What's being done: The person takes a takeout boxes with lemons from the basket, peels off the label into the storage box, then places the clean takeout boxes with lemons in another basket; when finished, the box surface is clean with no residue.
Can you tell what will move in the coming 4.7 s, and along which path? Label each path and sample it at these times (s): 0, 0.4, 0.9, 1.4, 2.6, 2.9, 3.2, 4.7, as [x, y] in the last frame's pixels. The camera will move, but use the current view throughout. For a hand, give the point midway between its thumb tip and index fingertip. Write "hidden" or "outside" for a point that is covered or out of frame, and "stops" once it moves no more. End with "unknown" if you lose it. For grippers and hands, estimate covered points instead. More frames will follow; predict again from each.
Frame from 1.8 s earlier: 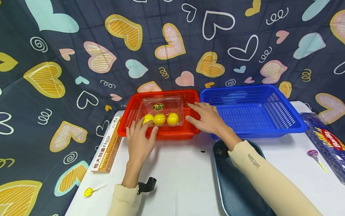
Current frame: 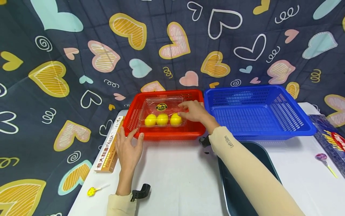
clear plastic takeout box with three lemons: [162, 112] [162, 112] [162, 112] [162, 112] [163, 112] [163, 111] [164, 111] [174, 100]
round black and gold label sticker: [162, 107] [162, 107] [161, 107] [161, 107] [160, 107] [160, 107] [161, 107] [170, 95]
right hand: [176, 110] [177, 102] [179, 100] [176, 105] [175, 103] [174, 102] [174, 101] [190, 89]

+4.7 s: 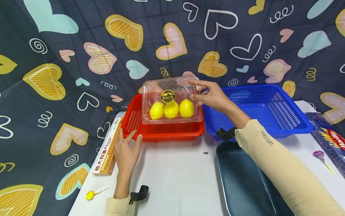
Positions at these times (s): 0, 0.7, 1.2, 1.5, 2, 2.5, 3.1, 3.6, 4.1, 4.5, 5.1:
clear plastic takeout box with three lemons: [171, 101] [180, 112] [183, 131] [185, 146] [186, 163] [185, 165] [183, 168] stops
round black and gold label sticker: [168, 96] [177, 107] [180, 126] [181, 143] [181, 161] [180, 161] stops
right hand: [188, 89] [202, 101] [207, 120] [207, 136] [207, 153] [203, 154] [203, 157] [202, 158] [200, 158] [200, 158] [204, 152]

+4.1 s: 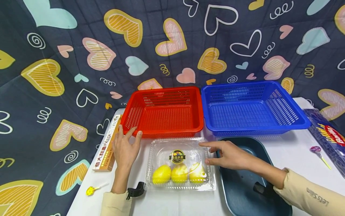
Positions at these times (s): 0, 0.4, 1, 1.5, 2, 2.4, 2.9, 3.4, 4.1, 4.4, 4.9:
right hand: [200, 154] [200, 154] [203, 148] [206, 138] [202, 140] [193, 144] [179, 152] [172, 158] [172, 157] stops

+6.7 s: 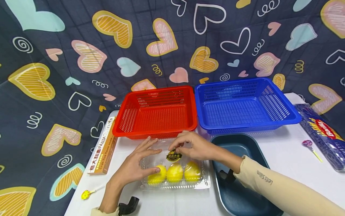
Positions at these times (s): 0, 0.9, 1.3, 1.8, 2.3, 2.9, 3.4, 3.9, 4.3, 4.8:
round black and gold label sticker: [174, 155] [203, 141] [216, 145] [221, 154] [222, 157] stops
right hand: [170, 151] [201, 137] [214, 141] [218, 149] [220, 153] [222, 153] [222, 151] [226, 145] [242, 132] [266, 110]

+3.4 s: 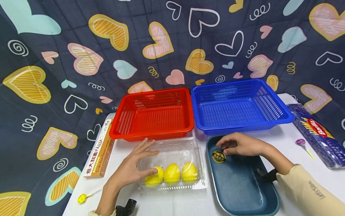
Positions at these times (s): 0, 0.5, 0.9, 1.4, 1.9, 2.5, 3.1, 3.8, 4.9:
clear plastic takeout box with three lemons: [172, 164] [172, 164] [172, 164] [172, 164] [172, 164] [172, 164] [172, 165] [171, 166] [174, 155]
left hand: [157, 162] [156, 161] [156, 160] [151, 157] [149, 157] [148, 157] [147, 157] [145, 157] [144, 145]
right hand: [218, 151] [222, 145] [237, 132] [260, 110] [267, 106] [270, 107] [271, 108] stops

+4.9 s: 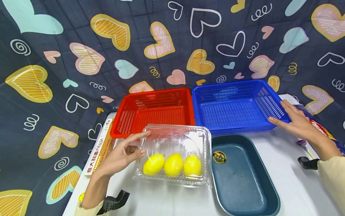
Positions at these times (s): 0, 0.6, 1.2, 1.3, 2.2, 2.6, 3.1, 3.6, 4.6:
clear plastic takeout box with three lemons: [175, 155] [184, 141] [197, 118] [199, 115] [219, 98] [225, 97] [231, 102] [233, 103] [233, 105]
left hand: [145, 144] [154, 130] [167, 111] [169, 108] [194, 92] [202, 90] [212, 93] [216, 95] [214, 98]

